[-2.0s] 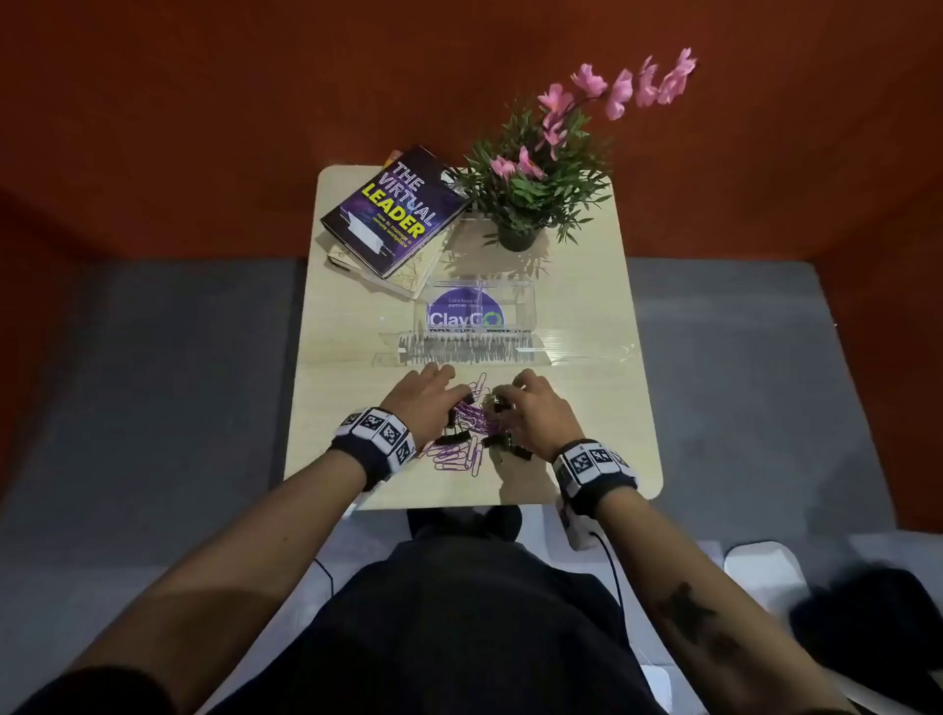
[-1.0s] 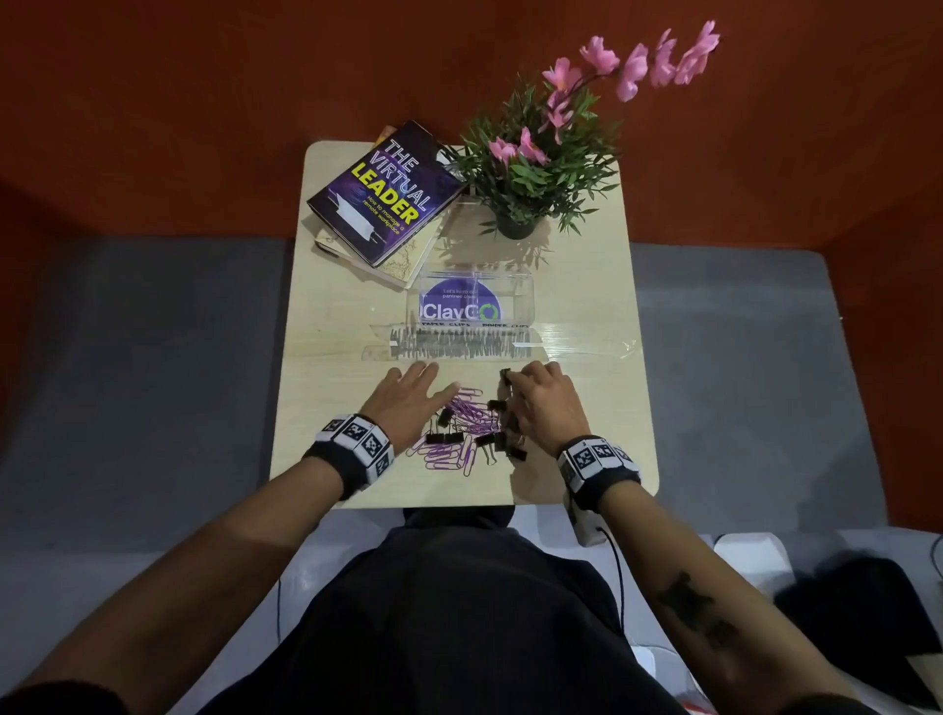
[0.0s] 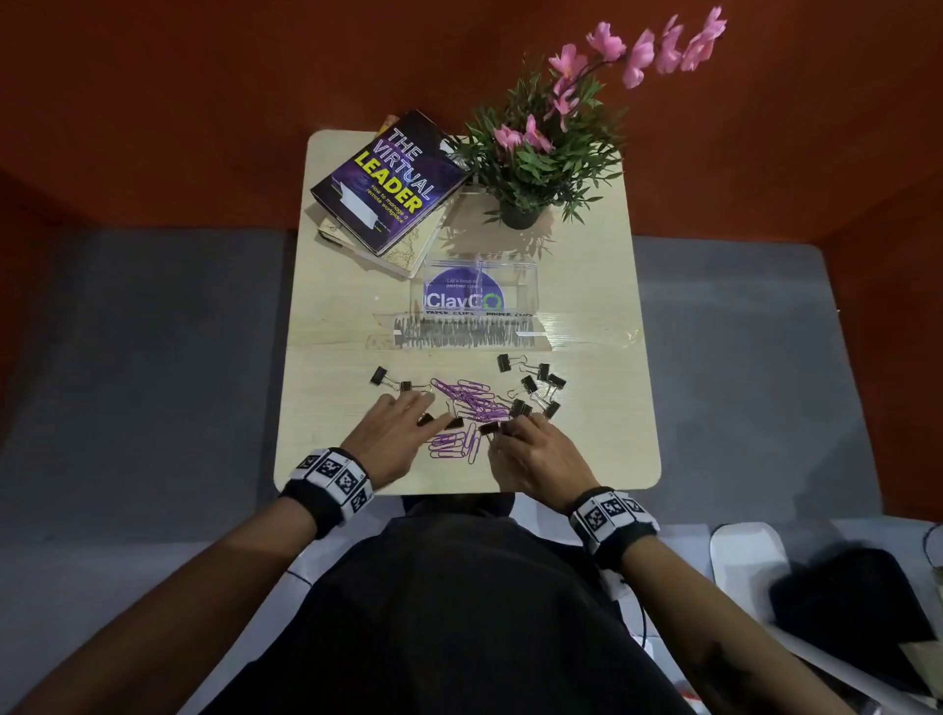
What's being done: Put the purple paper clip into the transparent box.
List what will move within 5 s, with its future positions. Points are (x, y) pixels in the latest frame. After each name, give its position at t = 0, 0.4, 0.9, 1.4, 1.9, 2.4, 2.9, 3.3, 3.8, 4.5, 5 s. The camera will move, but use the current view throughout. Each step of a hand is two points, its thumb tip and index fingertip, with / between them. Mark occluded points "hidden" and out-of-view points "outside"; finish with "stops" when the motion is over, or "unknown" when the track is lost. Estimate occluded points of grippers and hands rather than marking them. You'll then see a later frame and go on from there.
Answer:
bunch of purple paper clips: (466, 411) (466, 411) (466, 411) (466, 411) (466, 411) (474, 413) (462, 408) (461, 391) (453, 282) (449, 295) (449, 295)
black binder clip: (405, 386) (385, 382) (386, 374) stops
black binder clip: (454, 423) (417, 401) (412, 376) stops
left hand: (402, 440)/(444, 413) (362, 436)/(402, 403) (373, 471)/(402, 441) (408, 465)/(430, 429) (430, 449)/(440, 406) (451, 439)/(455, 392) (451, 439)/(451, 385) (432, 399)/(436, 397) (448, 287)/(447, 290) (432, 412)/(434, 397) (446, 418)/(450, 387)
right hand: (509, 463)/(498, 442) (505, 468)/(488, 430) (451, 460)/(432, 424) (450, 446)/(437, 403) (531, 450)/(526, 425) (517, 431)/(516, 405) (477, 432)/(479, 392) (482, 398)/(481, 394) (494, 339)/(493, 335) (495, 371)/(496, 372) (487, 404)/(499, 403)

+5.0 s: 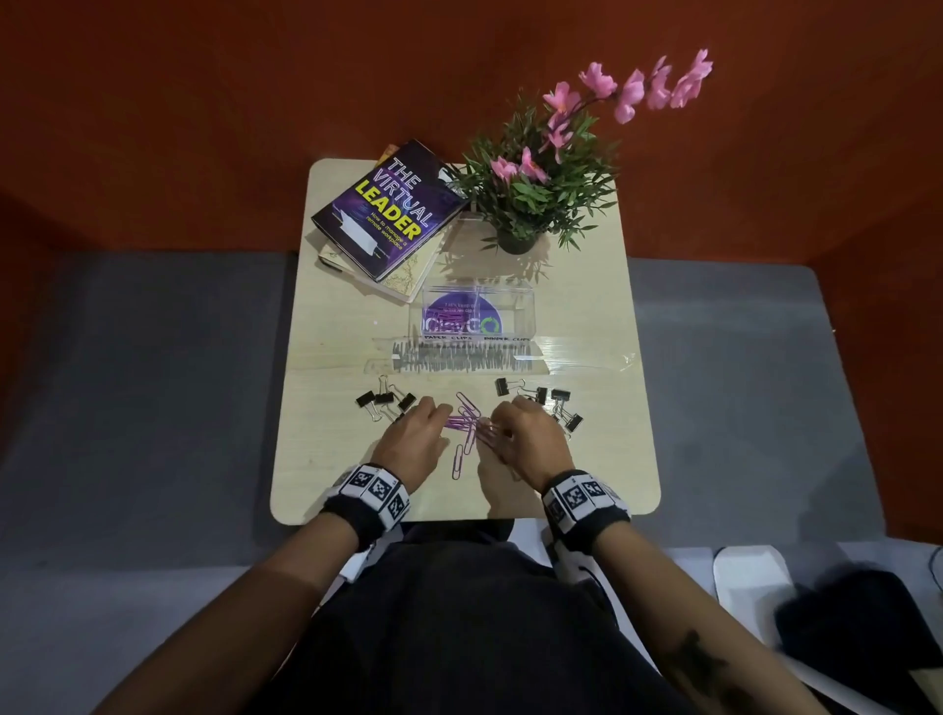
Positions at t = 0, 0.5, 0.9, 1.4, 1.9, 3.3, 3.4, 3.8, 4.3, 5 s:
bunch of purple paper clips: (466, 423) (462, 423) (462, 423) (454, 418) (456, 416) (451, 307) (449, 318) stops
left hand: (443, 445)/(447, 413) (433, 446)/(428, 422) (447, 455)/(432, 417) (451, 447)/(445, 406) (444, 441)/(453, 396) (427, 311)/(432, 299) (426, 337)/(431, 324) (431, 448)/(440, 415) (435, 428)/(425, 422) (433, 432)/(426, 430)
right hand: (484, 430)/(497, 429) (503, 440)/(506, 442) (497, 447)/(506, 443) (477, 432)/(471, 411) (472, 427)/(469, 419) (467, 304)/(470, 308) (456, 303)/(462, 307) (477, 404)/(463, 392) (476, 423)/(462, 406) (477, 420)/(477, 421)

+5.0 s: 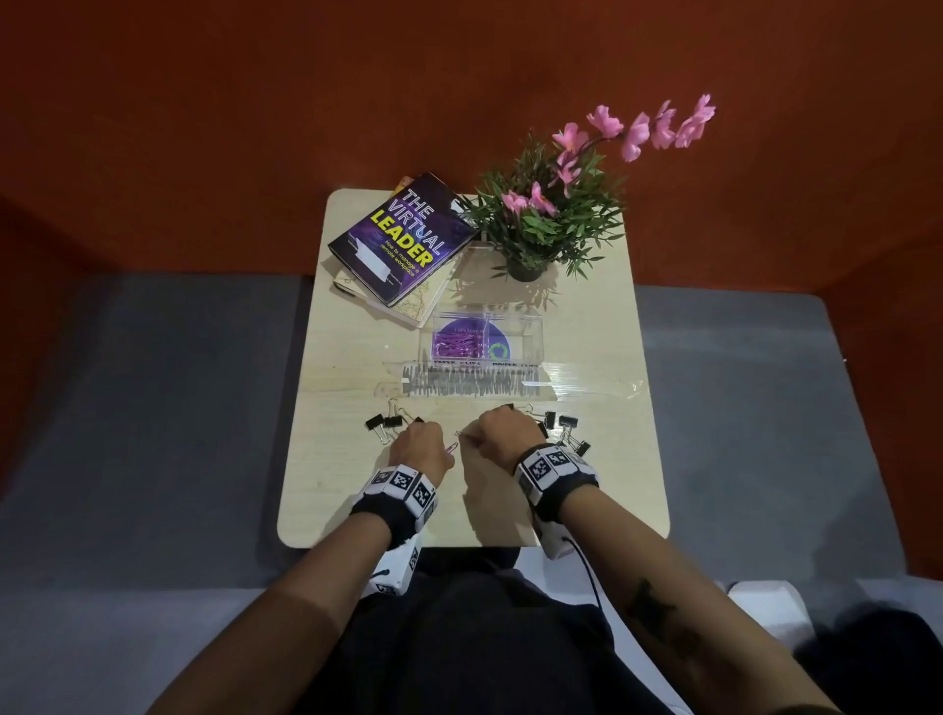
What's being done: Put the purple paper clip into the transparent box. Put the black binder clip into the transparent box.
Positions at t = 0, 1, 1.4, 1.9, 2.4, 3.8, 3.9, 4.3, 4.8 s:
small bunch of purple paper clips: (455, 442) (455, 338) (456, 346) hidden hidden hidden hidden hidden hidden
black binder clip: (509, 409) (509, 409) (509, 409) (504, 411) (475, 406) hidden hidden hidden hidden
black binder clip: (414, 425) (414, 425) (414, 425) (454, 427) hidden hidden hidden hidden hidden
black binder clip: (567, 422) (567, 422) (567, 422) (551, 415) (522, 415) hidden hidden hidden hidden
bunch of black binder clips: hidden hidden hidden hidden hidden (508, 423) (517, 421) (540, 329) (513, 347)
left hand: (441, 455)/(435, 453) (430, 344)/(428, 348) (403, 480)/(359, 400) (449, 474)/(447, 407) (459, 481)/(459, 394) (466, 436)/(475, 423) (463, 428)/(473, 425) (497, 383)/(505, 382) (508, 338)/(522, 326)
right hand: (486, 444)/(485, 445) (471, 339)/(479, 345) (564, 483)/(591, 402) (534, 473)/(525, 419) (548, 511)/(554, 450) (509, 441)/(506, 431) (520, 436)/(513, 428) (522, 341)/(529, 326) (553, 396)/(558, 386)

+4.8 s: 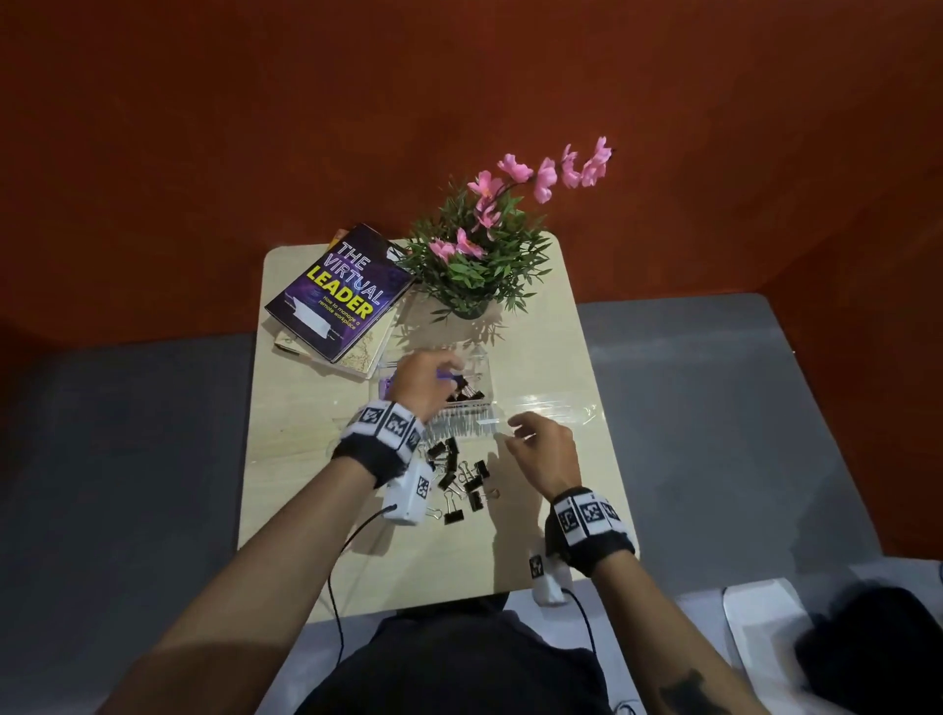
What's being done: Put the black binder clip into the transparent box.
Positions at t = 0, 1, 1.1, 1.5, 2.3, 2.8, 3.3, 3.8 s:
black binder clip: (454, 517) (454, 517) (454, 517) (454, 517) (454, 517) (443, 503) (433, 491) (434, 478)
black binder clip: hidden hidden hidden (471, 491) (470, 489) (470, 480) (469, 472) (479, 476)
left hand: (452, 384)/(464, 370) (430, 492)/(429, 469) (425, 485)/(425, 471) (420, 468)/(430, 461) (453, 453)/(451, 437) (437, 526)/(445, 488) (444, 497)/(434, 483) (421, 509)/(451, 477)
right hand: (505, 435)/(510, 423) (452, 496)/(448, 483) (459, 485)/(453, 481) (469, 406)/(469, 390) (476, 496)/(469, 489) (466, 486)/(454, 473) (471, 479)/(470, 479) (479, 487)/(480, 485)

